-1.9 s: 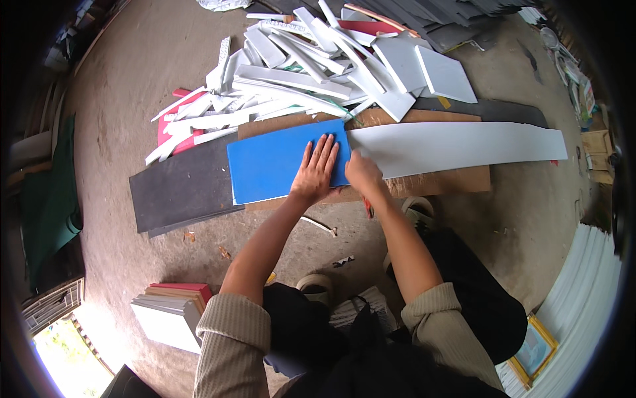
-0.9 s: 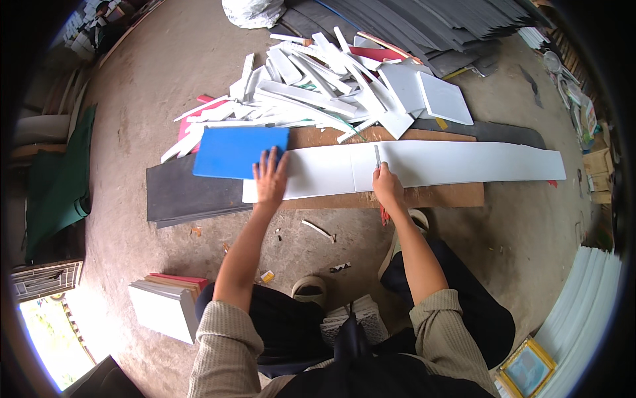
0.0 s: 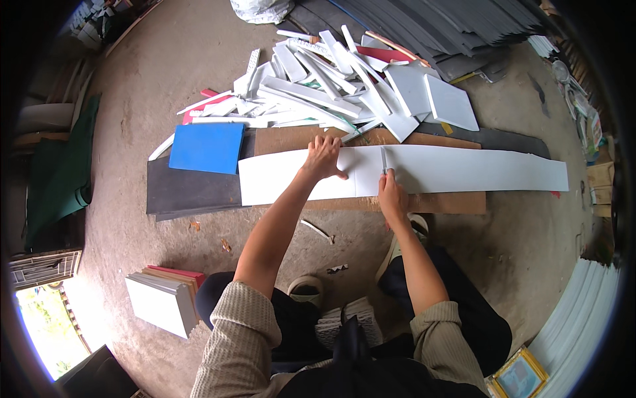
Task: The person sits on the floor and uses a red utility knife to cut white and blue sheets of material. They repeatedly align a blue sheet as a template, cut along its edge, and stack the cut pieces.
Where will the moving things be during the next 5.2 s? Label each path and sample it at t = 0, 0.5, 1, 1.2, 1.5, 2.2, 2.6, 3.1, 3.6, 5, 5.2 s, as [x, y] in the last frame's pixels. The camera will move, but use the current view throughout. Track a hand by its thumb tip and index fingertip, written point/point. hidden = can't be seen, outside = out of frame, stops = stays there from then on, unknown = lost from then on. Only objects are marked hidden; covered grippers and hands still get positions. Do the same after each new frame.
red utility knife: [385, 174] [371, 170] [365, 178] [365, 179] [363, 181] [367, 230] [366, 241] [361, 241] [387, 265] [354, 150] [347, 154]
long white foam strip: [432, 169] [441, 171] [438, 173] [438, 174] [439, 176] [432, 174] [430, 179] [420, 181] [459, 197] stops
white rectangular foam piece: hidden hidden hidden hidden hidden hidden hidden hidden [285, 168] [304, 178] [303, 183]
left hand: [345, 177]/[339, 142] [351, 164]/[345, 149] [352, 169]/[345, 153] [358, 170]/[348, 153] [355, 171]/[349, 159] [355, 169]/[354, 158] [355, 176]/[351, 167] [354, 174]/[351, 166] [350, 164]/[346, 148] [254, 192]/[239, 190] [235, 164]/[222, 181]
right hand: [383, 176]/[387, 173] [367, 177]/[374, 171] [360, 186]/[369, 182] [360, 186]/[369, 183] [357, 186]/[365, 184] [359, 183]/[366, 179] [358, 193]/[365, 188] [352, 199]/[360, 193] [368, 219]/[373, 216] [360, 162]/[362, 143] [357, 164]/[358, 147]

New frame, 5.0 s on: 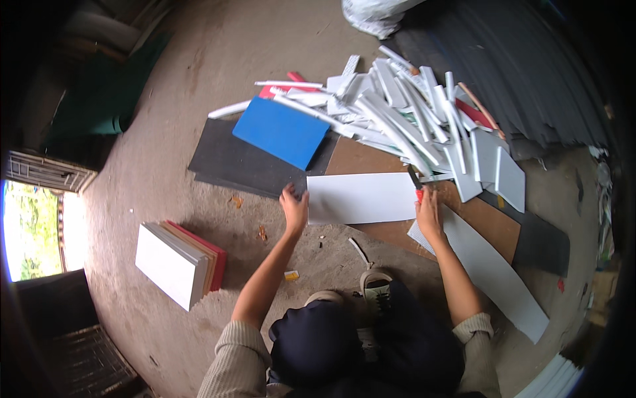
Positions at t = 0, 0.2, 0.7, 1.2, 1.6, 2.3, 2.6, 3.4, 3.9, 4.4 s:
blue rectangular template sheet: [281, 131] [273, 131] [274, 113] [349, 203] [350, 196] [353, 190] [348, 191] [349, 193] [349, 193] [359, 192]
red utility knife: [418, 190] [412, 191] [443, 196] [442, 206] stops
white rectangular foam piece: [362, 198] [359, 202] [359, 202] [359, 202] [359, 202] [306, 208] hidden hidden hidden hidden
left hand: [307, 192]/[290, 184] [295, 157]/[274, 168] [277, 137]/[262, 141] [307, 182]/[300, 178] [305, 207]/[289, 194] [307, 207]/[302, 192] [308, 208]/[300, 191] [308, 215]/[301, 195] [308, 215]/[301, 190] [304, 213]/[295, 192]
right hand: [416, 201]/[424, 185] [414, 202]/[420, 187] [442, 205]/[451, 193] [413, 199]/[416, 187] [408, 202]/[412, 189] [415, 193]/[420, 179] [410, 195]/[415, 179] [410, 197]/[414, 182] [412, 196]/[413, 183] [409, 195]/[409, 183]

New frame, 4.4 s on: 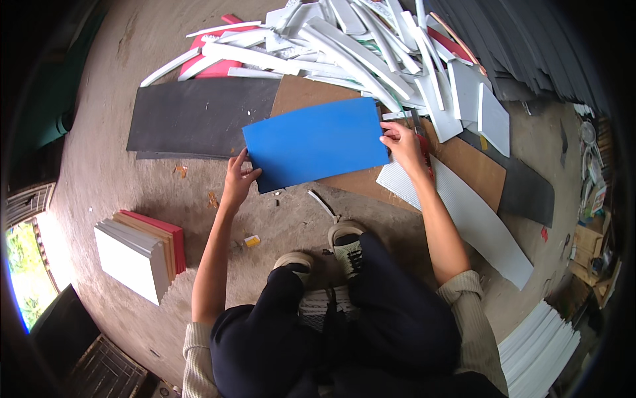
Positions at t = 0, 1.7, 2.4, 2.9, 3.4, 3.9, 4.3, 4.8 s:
blue rectangular template sheet: [316, 142] [315, 138] [315, 138] [315, 138] [314, 138] [313, 138] [278, 116] [225, 93]
red utility knife: [424, 149] [424, 134] [395, 174] [411, 230] [394, 176] [411, 225] [396, 192] [396, 191]
left hand: [259, 171]/[246, 147] [352, 168]/[346, 124] [359, 171]/[350, 125] unknown
right hand: [382, 139]/[381, 125] [412, 137]/[419, 130] [368, 130]/[373, 131] [386, 177]/[390, 178] [367, 130]/[372, 134] [392, 171]/[397, 173] [372, 145]/[390, 141] [373, 145]/[390, 142]

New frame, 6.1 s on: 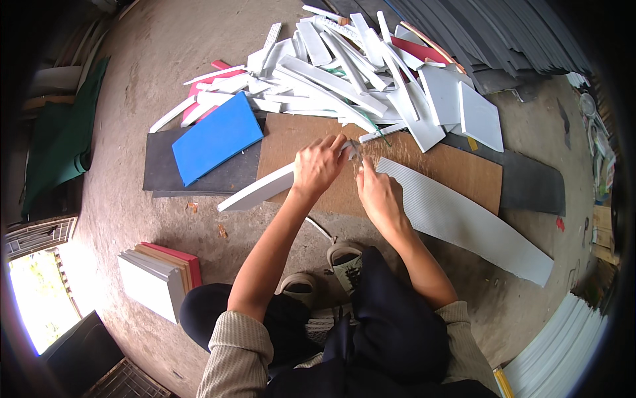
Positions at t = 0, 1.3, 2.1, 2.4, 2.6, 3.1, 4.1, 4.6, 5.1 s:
red utility knife: [360, 164] [378, 225] [375, 229] [353, 168] [368, 236] [388, 218] [279, 352] [310, 204] [383, 189]
white rectangular foam piece: [283, 180] [285, 179] [282, 177] [281, 180] [282, 179] [281, 171] [233, 276] [209, 253] [199, 204]
thin white foam offcut: hidden hidden hidden hidden hidden hidden hidden [334, 110] [370, 115]
left hand: [348, 148]/[340, 142] [350, 160]/[344, 146] [354, 154]/[348, 148] [353, 153]/[345, 147] [354, 154]/[346, 148] [314, 130]/[299, 124] [220, 188]/[195, 163] [287, 199]/[261, 193] [222, 188]/[197, 190]
right hand: [360, 174]/[367, 163] [352, 169]/[355, 165] [350, 178]/[357, 173] [347, 184]/[355, 177] [349, 192]/[357, 183] [373, 162]/[376, 160] [289, 186]/[307, 178] [326, 100]/[331, 100] [371, 133]/[378, 135]

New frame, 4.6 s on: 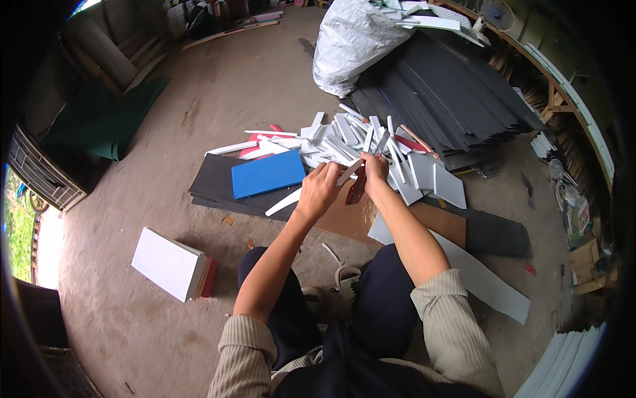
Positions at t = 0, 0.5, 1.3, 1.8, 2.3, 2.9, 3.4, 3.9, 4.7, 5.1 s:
red utility knife: [357, 186] [382, 215] [361, 207] hidden hidden hidden hidden hidden [363, 195] [440, 244]
long white foam strip: [467, 266] [467, 266] [467, 266] [467, 266] [467, 266] [467, 266] [467, 266] [467, 266] [467, 266] [442, 251]
white rectangular foam piece: [303, 193] [301, 174] [268, 139] [177, 161] [113, 244] [172, 316] [176, 326] stops
thin white foam offcut: [366, 157] [374, 178] [338, 188] stops
left hand: [347, 181]/[339, 172] [313, 171]/[302, 166] [251, 165]/[249, 161] [176, 222]/[174, 220] [144, 307]/[128, 297] [194, 336]/[188, 338] [156, 303]/[147, 301] [262, 241]/[263, 232] [305, 175]/[308, 172] [361, 239]/[373, 215]
right hand: [361, 153]/[362, 156] [375, 190]/[378, 193] [317, 173]/[315, 177] [204, 197]/[204, 187] [159, 267]/[153, 248] [202, 309]/[196, 301] [193, 271]/[190, 271] [342, 189]/[340, 185] [362, 214]/[370, 205] [437, 245]/[434, 247]

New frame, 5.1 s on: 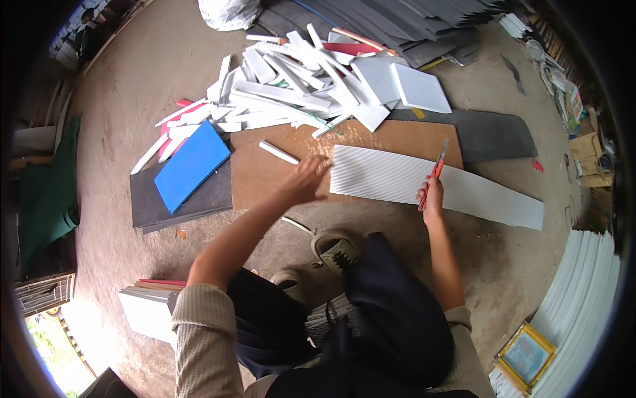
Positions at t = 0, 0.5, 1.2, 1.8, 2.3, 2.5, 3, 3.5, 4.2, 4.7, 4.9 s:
blue rectangular template sheet: [192, 166] [192, 166] [192, 166] [192, 166] [192, 166] [190, 164] [232, 149] [290, 174] [304, 167] stops
red utility knife: [433, 177] [437, 182] [458, 153] [378, 139] [354, 140] [341, 136] [324, 150] stops
long white foam strip: [437, 185] [451, 190] [447, 164] [352, 157] [329, 152] [366, 148] stops
left hand: [327, 198]/[331, 162] [351, 199]/[357, 163] [325, 142]/[318, 141] [237, 166]/[236, 174] [212, 170]/[213, 186] [197, 170]/[208, 183] [247, 162]/[245, 174] [234, 191]/[224, 187] [266, 189]/[256, 175] stops
right hand: [428, 175]/[425, 178] [423, 193]/[421, 195] [445, 153]/[440, 150] [382, 157]/[387, 152] [370, 160]/[381, 147] [358, 156]/[365, 140] [309, 141]/[316, 129] [344, 166]/[351, 153] [362, 162]/[373, 149] [363, 157]/[372, 141] [361, 157]/[371, 141]

